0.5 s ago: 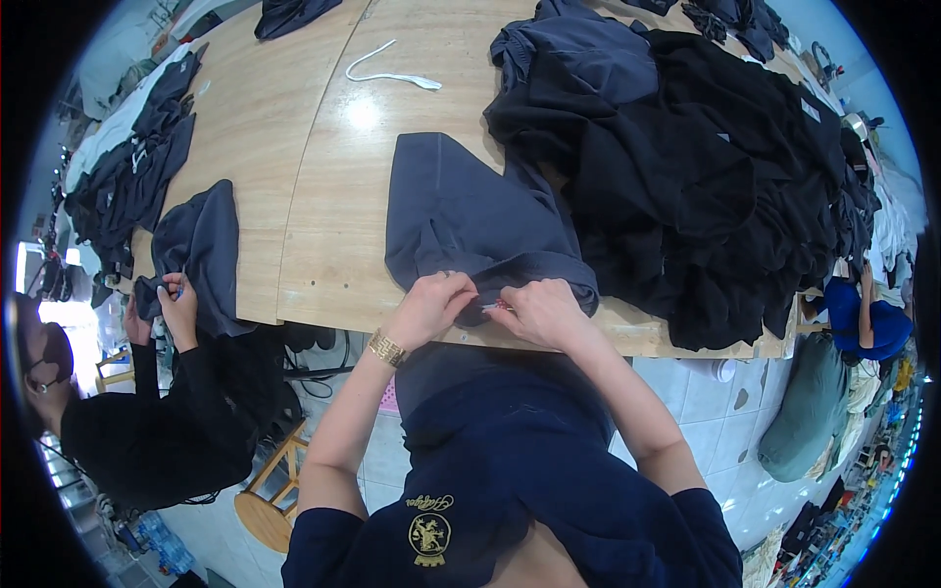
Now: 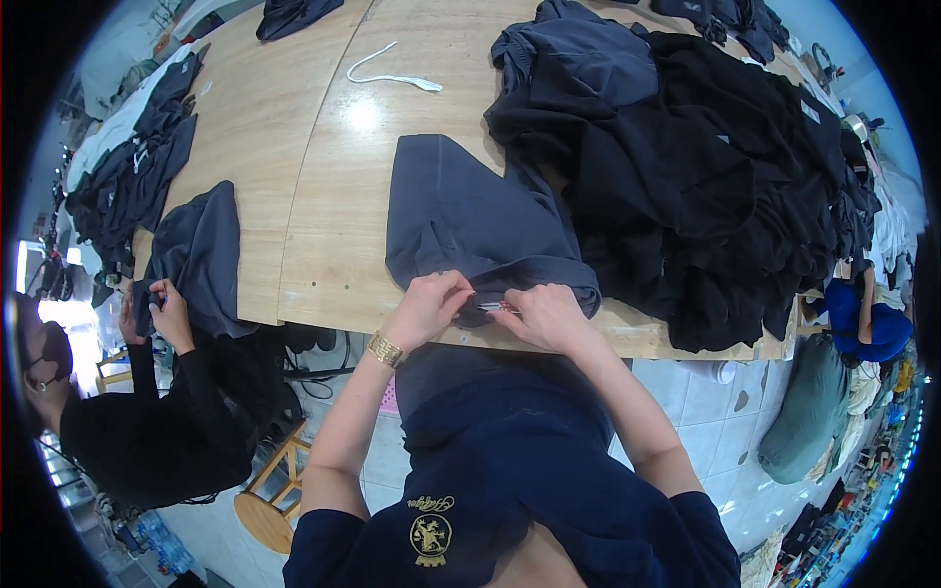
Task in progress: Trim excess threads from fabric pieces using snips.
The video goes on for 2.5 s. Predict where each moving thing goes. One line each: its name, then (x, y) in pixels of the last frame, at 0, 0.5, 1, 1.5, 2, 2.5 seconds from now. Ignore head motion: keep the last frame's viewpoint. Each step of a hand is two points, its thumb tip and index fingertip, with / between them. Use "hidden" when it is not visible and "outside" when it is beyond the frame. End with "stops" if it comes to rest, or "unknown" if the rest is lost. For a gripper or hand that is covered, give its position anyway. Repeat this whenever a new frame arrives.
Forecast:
gray fabric garment: (484, 231) (486, 231) (482, 234) (471, 245) (457, 221) (457, 220)
red-handled thread snips: (500, 307) (507, 291) (487, 249) (533, 187) (510, 258) (559, 234)
left hand: (467, 293)/(464, 294) (368, 257)/(374, 258) (442, 292)/(426, 271) (433, 259)/(474, 252) (446, 255)/(455, 226) (462, 254)/(435, 224)
right hand: (494, 314)/(519, 312) (506, 295)/(520, 300) (488, 275)/(501, 253) (506, 206)/(523, 203) (497, 272)/(505, 258) (516, 256)/(537, 253)

